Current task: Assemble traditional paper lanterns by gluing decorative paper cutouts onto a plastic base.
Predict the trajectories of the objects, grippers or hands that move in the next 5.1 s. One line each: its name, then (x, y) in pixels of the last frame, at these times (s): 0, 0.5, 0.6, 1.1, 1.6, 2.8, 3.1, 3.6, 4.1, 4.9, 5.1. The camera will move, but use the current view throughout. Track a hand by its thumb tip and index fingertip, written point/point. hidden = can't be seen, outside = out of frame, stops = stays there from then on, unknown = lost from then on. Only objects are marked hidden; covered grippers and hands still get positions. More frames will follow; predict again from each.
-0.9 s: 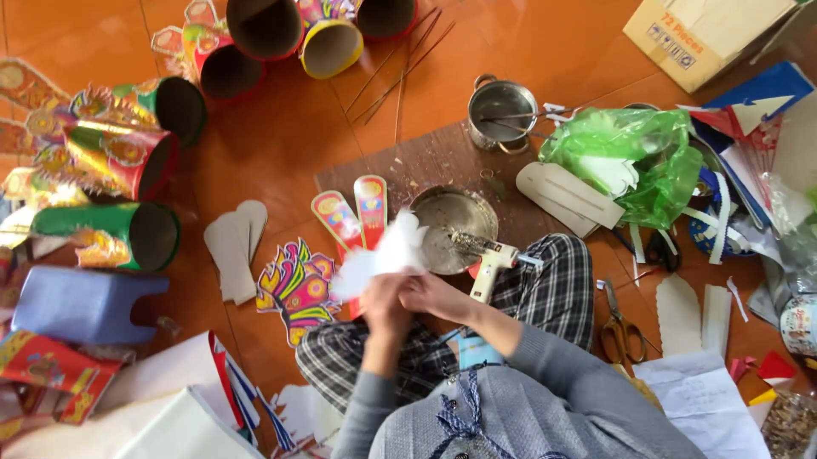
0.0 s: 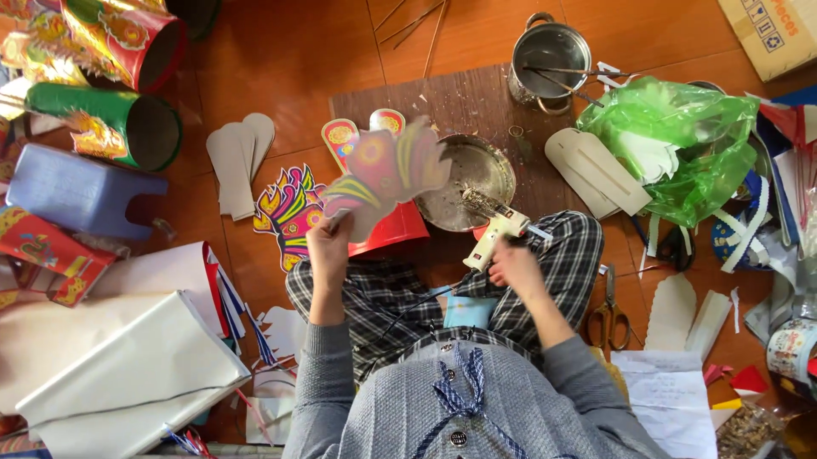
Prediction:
colorful crown-shaped paper cutout: (380, 176) (309, 187) (297, 199) (283, 230) (298, 207) (326, 173) (319, 151) (303, 130) (355, 125) (356, 126) (355, 135)
cream hot glue gun: (500, 226) (491, 213) (478, 228) (441, 234) (420, 258) (498, 231) stops
left hand: (352, 214)/(353, 209) (306, 232)/(303, 222) (305, 237)/(302, 228) (304, 247)/(306, 237) (325, 232)/(329, 221) (348, 218)/(356, 212) (377, 208)/(385, 200) (321, 178)/(315, 165) (347, 174)/(342, 184) (363, 186)/(333, 163) (379, 185)/(380, 163)
right hand: (487, 240)/(481, 266) (465, 227)/(459, 233) (454, 246)/(450, 222) (422, 254)/(425, 248) (408, 290)/(418, 276) (481, 243)/(504, 253) (358, 223)/(373, 199) (383, 137)/(376, 125) (410, 153)/(421, 141) (406, 158)/(399, 140) (383, 174)/(376, 163)

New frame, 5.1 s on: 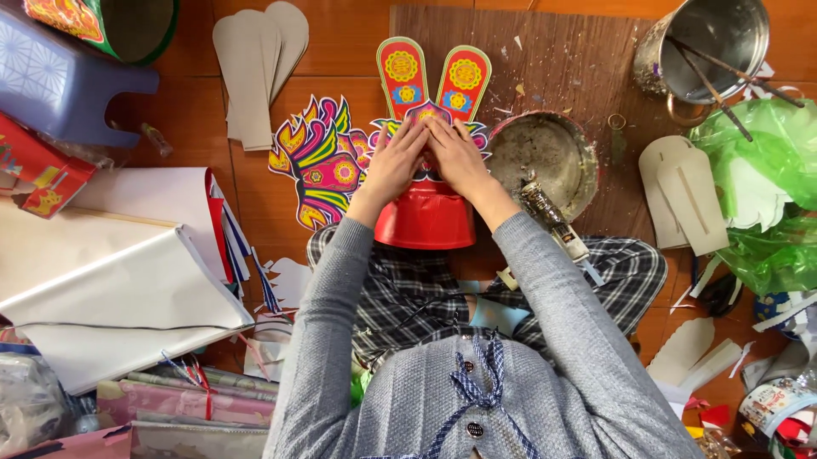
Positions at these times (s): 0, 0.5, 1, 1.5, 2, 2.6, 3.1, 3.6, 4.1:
colorful crown-shaped paper cutout: (426, 143) (431, 165) (411, 209) stops
colorful crown-shaped paper cutout: (320, 163) (320, 163) (325, 160) (330, 156) (320, 159) (491, 232) (495, 216) (431, 232) (442, 269)
left hand: (421, 159)/(428, 131) (409, 183)/(421, 162) (332, 194)/(330, 190) (322, 179)/(304, 180) (294, 179)/(287, 185) (456, 290)/(442, 271) (434, 254)/(428, 223) (398, 261)/(403, 251) (416, 290)/(412, 274)
right hand: (428, 146)/(423, 128) (434, 179)/(435, 137) (525, 211)/(527, 207) (531, 291)/(533, 287) (533, 280)/(532, 293) (494, 250)/(497, 233) (500, 239)/(497, 250) outside (470, 316)/(478, 286)

